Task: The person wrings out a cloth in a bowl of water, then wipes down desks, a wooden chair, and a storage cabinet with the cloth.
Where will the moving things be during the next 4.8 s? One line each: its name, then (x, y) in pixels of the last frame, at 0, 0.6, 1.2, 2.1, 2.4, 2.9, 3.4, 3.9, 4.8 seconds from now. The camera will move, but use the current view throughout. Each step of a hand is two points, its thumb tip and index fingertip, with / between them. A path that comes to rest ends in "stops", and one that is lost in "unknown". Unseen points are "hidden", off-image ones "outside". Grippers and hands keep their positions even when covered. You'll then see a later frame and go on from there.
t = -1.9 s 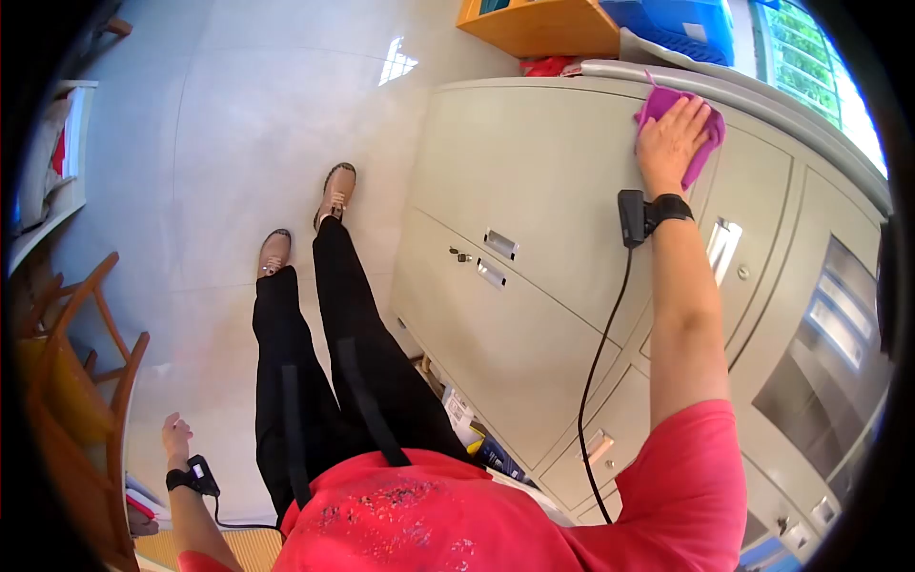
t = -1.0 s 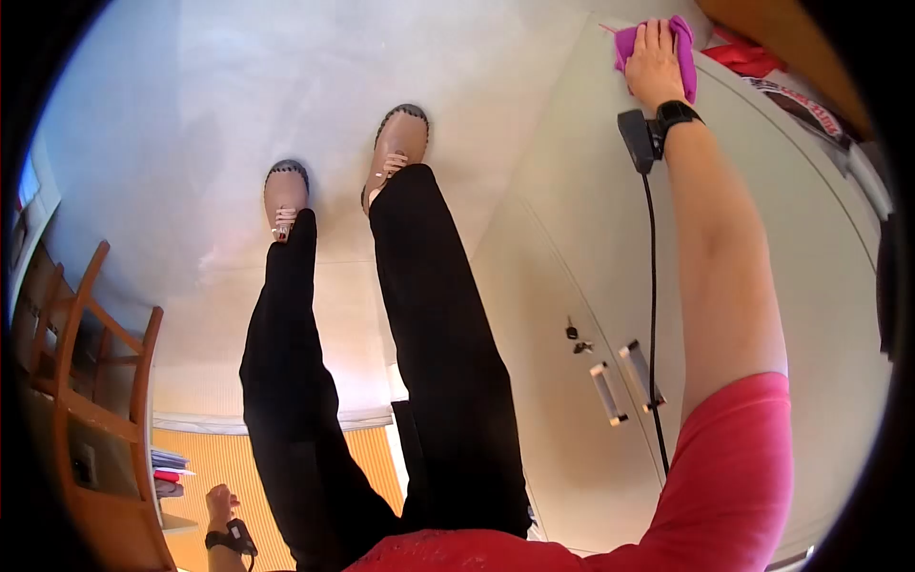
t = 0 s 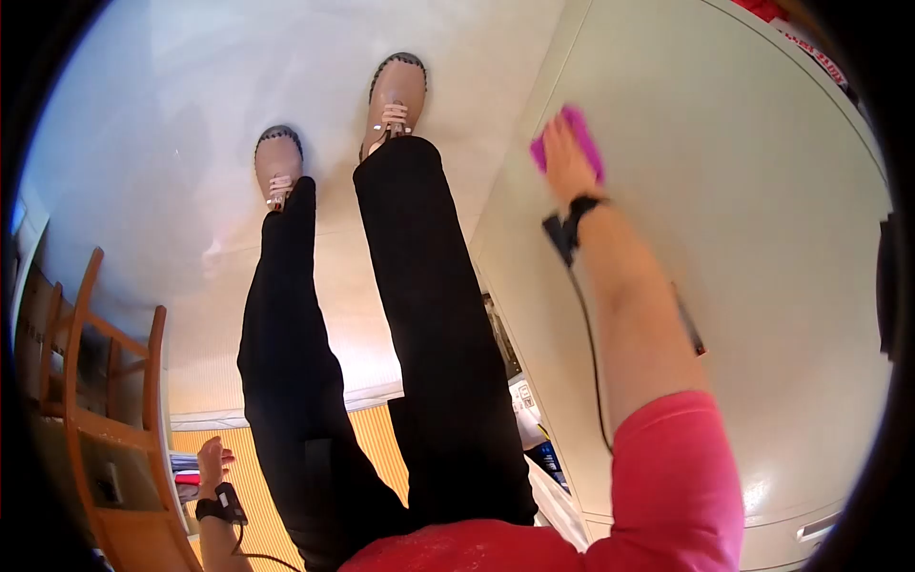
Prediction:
purple cleaning cloth: (568, 144) (573, 163) (540, 282) (525, 214) (493, 265) (596, 450) (539, 292) (557, 299) (570, 429)
left hand: (216, 442)/(218, 436) (192, 460)/(194, 455) (263, 470)/(261, 465) (274, 458)/(274, 456) (274, 459)/(273, 456) (256, 451)/(255, 445) (262, 461)/(263, 456) (277, 446)/(275, 440) (227, 457)/(223, 446)
right hand: (553, 158)/(549, 131) (558, 170)/(560, 140) (527, 290)/(529, 269) (516, 219)/(519, 199) (486, 275)/(484, 258) (588, 438)/(610, 441) (524, 298)/(529, 277) (548, 312)/(553, 290) (556, 431)/(564, 420)

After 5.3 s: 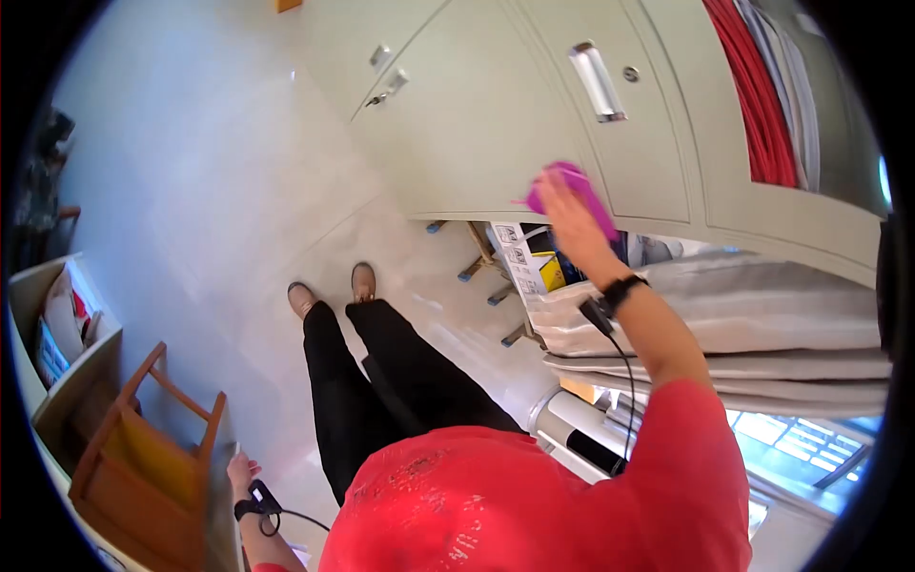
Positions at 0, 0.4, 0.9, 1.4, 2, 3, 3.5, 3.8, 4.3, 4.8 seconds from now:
purple cleaning cloth: (570, 199) (597, 212) (773, 245) (783, 268) (861, 282) (631, 233) (533, 208) (657, 223) (521, 187) (558, 123)
left hand: (242, 456)/(246, 458) (244, 471)/(234, 468) (340, 85)/(343, 48) unknown
right hand: (562, 218)/(543, 185) (582, 228)/(581, 199) (773, 246)/(781, 234) (783, 278)/(788, 250) (867, 303)/(874, 281) (640, 240)/(635, 218) (562, 202)/(562, 187) (663, 225)/(656, 201) (526, 199)/(504, 189) (569, 135)/(556, 118)

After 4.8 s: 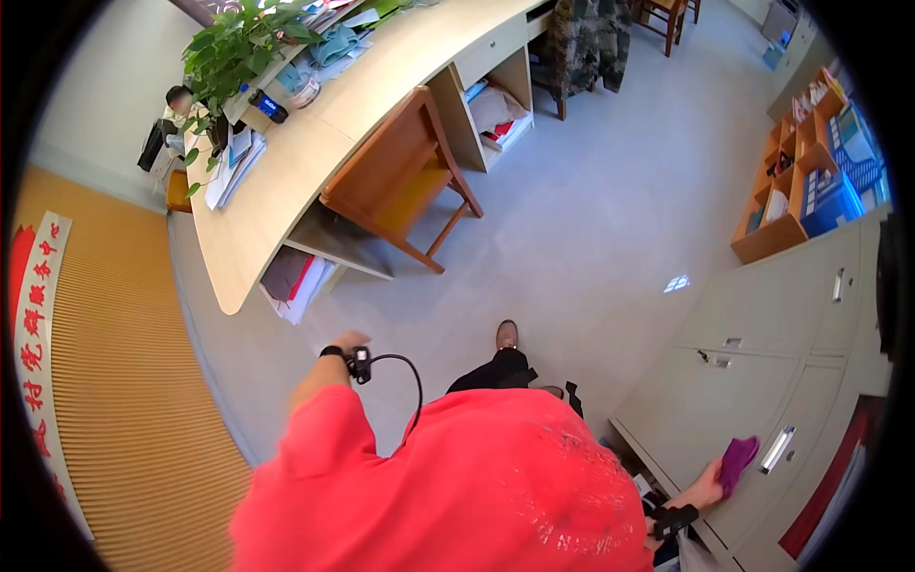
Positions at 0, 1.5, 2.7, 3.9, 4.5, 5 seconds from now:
purple cleaning cloth: (738, 462) (369, 133) (398, 60) (361, 82) (388, 67) (278, 152)
left hand: (367, 339)/(364, 338) (357, 180)/(352, 175) (358, 176)/(353, 173) (373, 89)/(370, 78) (399, 71)/(391, 62) (298, 142)/(285, 144)
right hand: (734, 472)/(740, 460) (371, 138)/(368, 126) (402, 41)/(395, 50) (425, 50)/(435, 40) (420, 57)/(430, 41) (421, 57)/(430, 41)

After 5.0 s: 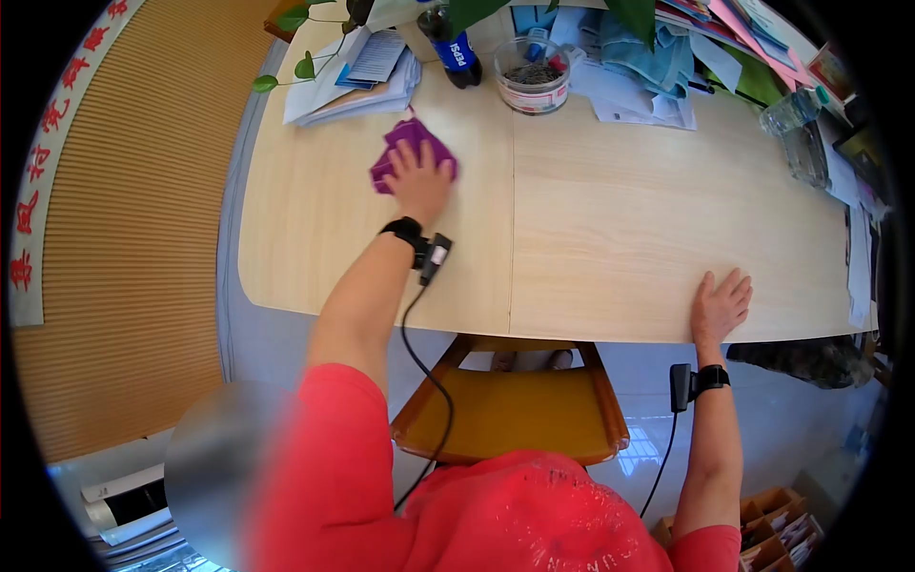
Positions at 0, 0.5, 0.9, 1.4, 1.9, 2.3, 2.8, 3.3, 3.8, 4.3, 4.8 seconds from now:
purple cleaning cloth: (413, 154) (336, 170) (440, 262) (320, 276) (587, 305) (498, 299) (751, 306) (682, 319) (805, 304) (676, 214) (769, 284)
left hand: (454, 168)/(434, 145) (360, 180)/(342, 162) (444, 295)/(446, 254) (342, 301)/(328, 272) (560, 347)/(596, 325) (478, 343)/(512, 318) (725, 337)/(760, 321) (649, 346)/(691, 332) (792, 329)/(812, 305) (666, 238)/(683, 209) (759, 313)/(773, 287)
right hand: (709, 275)/(740, 269) (713, 277)/(741, 270) (713, 277)/(740, 271) (715, 277)/(743, 271) (718, 279)/(745, 277) (725, 277)/(753, 277) (761, 398)/(758, 382) (572, 547)/(563, 548) (646, 480)/(641, 475) (588, 536)/(581, 535) (653, 467)/(649, 463)

